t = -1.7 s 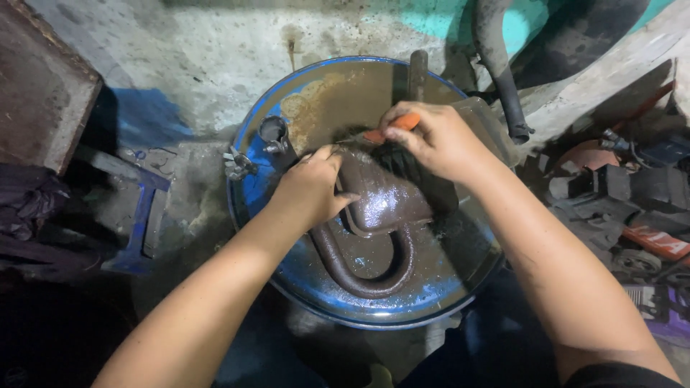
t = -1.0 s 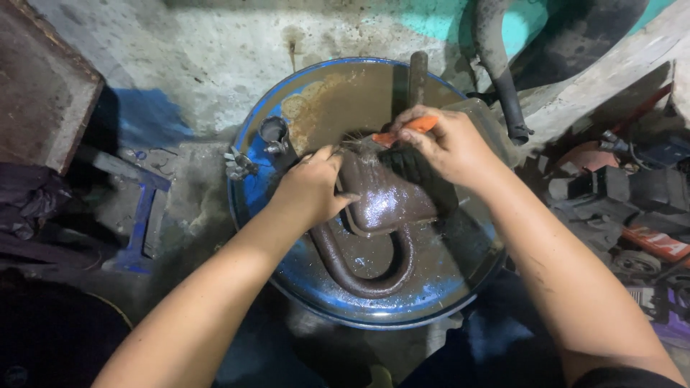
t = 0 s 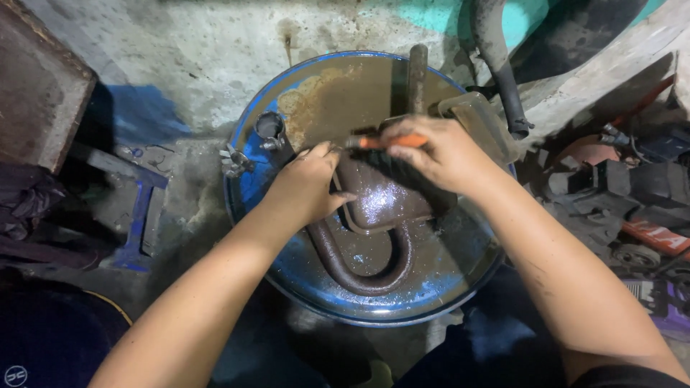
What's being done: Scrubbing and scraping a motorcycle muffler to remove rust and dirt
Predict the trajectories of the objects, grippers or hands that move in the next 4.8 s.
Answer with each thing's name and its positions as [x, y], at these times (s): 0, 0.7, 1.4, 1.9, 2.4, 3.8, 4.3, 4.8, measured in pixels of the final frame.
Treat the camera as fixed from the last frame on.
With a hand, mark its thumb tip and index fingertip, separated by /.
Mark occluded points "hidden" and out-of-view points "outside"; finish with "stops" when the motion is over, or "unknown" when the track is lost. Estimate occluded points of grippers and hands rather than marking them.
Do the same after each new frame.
orange-handled paintbrush: [383, 142] [397, 123] [400, 142] [414, 157] [514, 104] [509, 112] [512, 109] [517, 103]
left hand: [350, 197]/[337, 156] [349, 199]/[338, 152] [358, 207]/[341, 154] [358, 207]/[342, 155] [367, 210]/[356, 172] [360, 209]/[354, 182] [360, 207]/[353, 187] [367, 206]/[348, 190]
right hand: [390, 147]/[388, 138] [407, 114]/[402, 111] [407, 127]/[401, 131] [420, 148]/[415, 150] [525, 87]/[529, 96] [509, 102]/[518, 109] [502, 107]/[516, 115] [527, 85]/[531, 100]

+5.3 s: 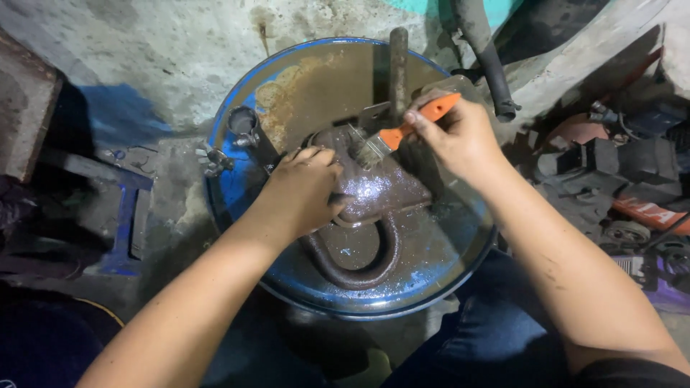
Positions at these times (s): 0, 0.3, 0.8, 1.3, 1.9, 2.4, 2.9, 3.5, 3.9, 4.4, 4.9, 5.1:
orange-handled paintbrush: [405, 128] [414, 119] [448, 103] [404, 148] [380, 166] [455, 105] [442, 125] [420, 143] [445, 137] [454, 114] [388, 167] [447, 115]
left hand: [344, 200]/[337, 178] [348, 209]/[346, 179] [352, 210]/[348, 189] [361, 219]/[357, 201] [343, 204]/[337, 167] [348, 217]/[355, 168] [355, 217]/[352, 176] [363, 211]/[361, 178] [354, 211]/[349, 180] [347, 214]/[344, 190] [339, 220]/[325, 213] [337, 215]/[328, 200]
right hand: [408, 111]/[413, 109] [409, 116]/[421, 102] [446, 91]/[449, 86] [400, 142]/[405, 141] [375, 176]/[382, 167] [462, 87]/[464, 99] [456, 108]/[452, 112] [425, 130]/[427, 129] [443, 132]/[461, 131] [474, 94]/[472, 98] [389, 164]/[393, 163] [462, 94]/[462, 104]

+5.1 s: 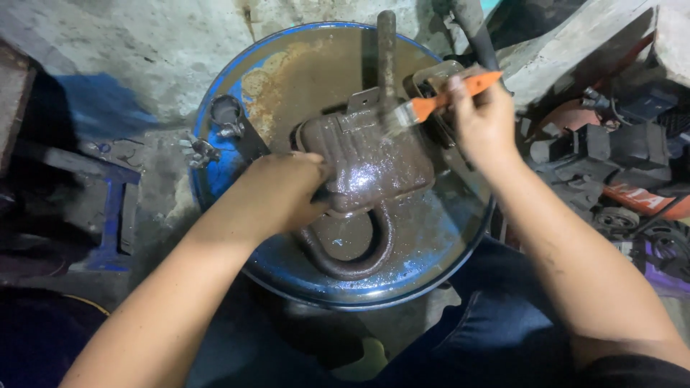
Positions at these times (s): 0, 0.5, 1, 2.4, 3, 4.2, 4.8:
orange-handled paintbrush: [440, 101] [384, 156] [431, 116] [496, 96] [417, 102] [422, 152] [410, 180]
left hand: [328, 206]/[319, 190] [324, 191]/[326, 153] [343, 198]/[343, 176] [323, 181]/[319, 143] [330, 196]/[347, 155] [363, 206]/[359, 183] [318, 178]/[323, 149]
right hand: [455, 79]/[455, 89] [387, 156]/[385, 154] [427, 113]/[441, 108] [494, 75]/[508, 94] [430, 87]/[426, 98] [420, 162]/[425, 148] [414, 195]/[417, 181]

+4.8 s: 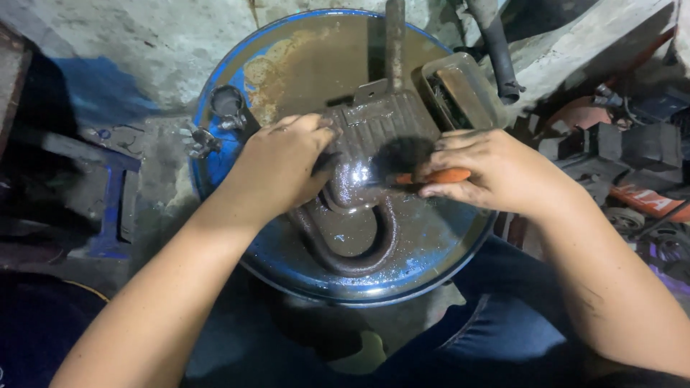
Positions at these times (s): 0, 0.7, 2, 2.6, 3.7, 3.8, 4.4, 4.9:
orange-handled paintbrush: [418, 178] [396, 174] [393, 225] [383, 210] [355, 191] [356, 191] [368, 196] [377, 192]
right hand: [422, 193]/[425, 178] [395, 191]/[398, 177] [396, 247]/[401, 228] [382, 222]/[383, 210] [349, 176]/[360, 186] [347, 174]/[355, 181] [357, 193]/[362, 192] [367, 196]/[371, 189]

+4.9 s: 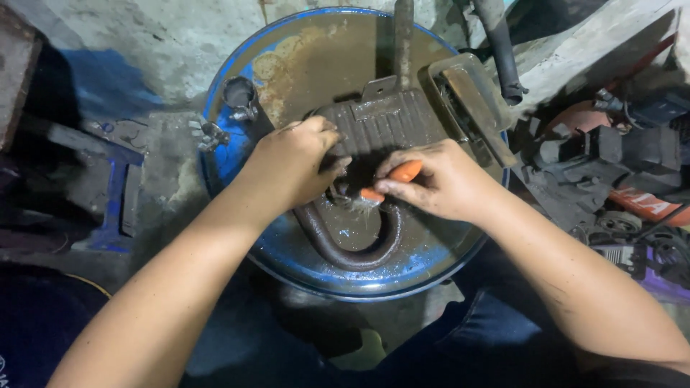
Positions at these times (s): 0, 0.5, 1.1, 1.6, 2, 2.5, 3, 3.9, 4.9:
orange-handled paintbrush: [386, 185] [482, 84] [511, 91] [462, 85] [482, 65] [425, 117] [374, 143] [412, 179] [440, 139]
left hand: [341, 168]/[337, 144] [345, 180]/[354, 153] [334, 178]/[339, 138] [340, 180]/[335, 152] [341, 179]/[340, 147] [342, 175]/[342, 148] [339, 187]/[340, 157] [335, 164]/[338, 142] [363, 187]/[363, 169]
right hand: [376, 188]/[380, 182] [489, 75]/[485, 82] [507, 79]/[519, 99] [484, 59]/[473, 87] [509, 42]/[489, 62] [421, 126]/[440, 117] [374, 165]/[374, 150] [413, 195]/[412, 185] [446, 153]/[441, 138]

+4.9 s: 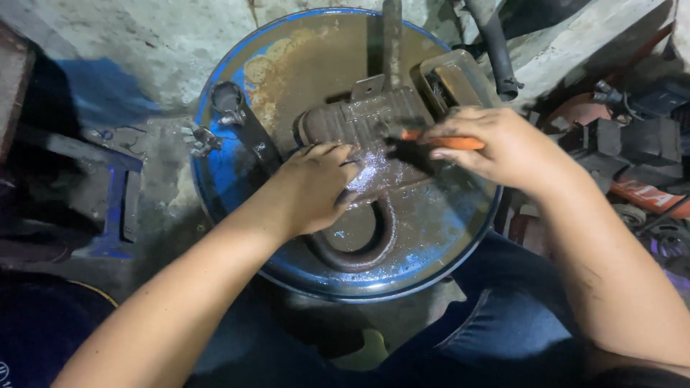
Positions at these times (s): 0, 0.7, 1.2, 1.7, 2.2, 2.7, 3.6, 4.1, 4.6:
orange-handled paintbrush: [431, 139] [459, 108] [486, 89] [500, 67] [445, 120] [428, 108] [444, 107] [433, 105] [436, 101]
left hand: [355, 189]/[357, 171] [359, 191]/[365, 147] [353, 193]/[366, 149] [353, 197]/[368, 147] [351, 197]/[366, 147] [352, 195]/[365, 152] [350, 198]/[366, 147] stops
right hand: [437, 153]/[432, 138] [472, 107]/[459, 107] [487, 87]/[492, 89] [502, 68]/[501, 61] [444, 141]/[445, 112] [431, 118]/[433, 103] [448, 117]/[439, 105] [421, 108]/[421, 95] [410, 102]/[419, 96]

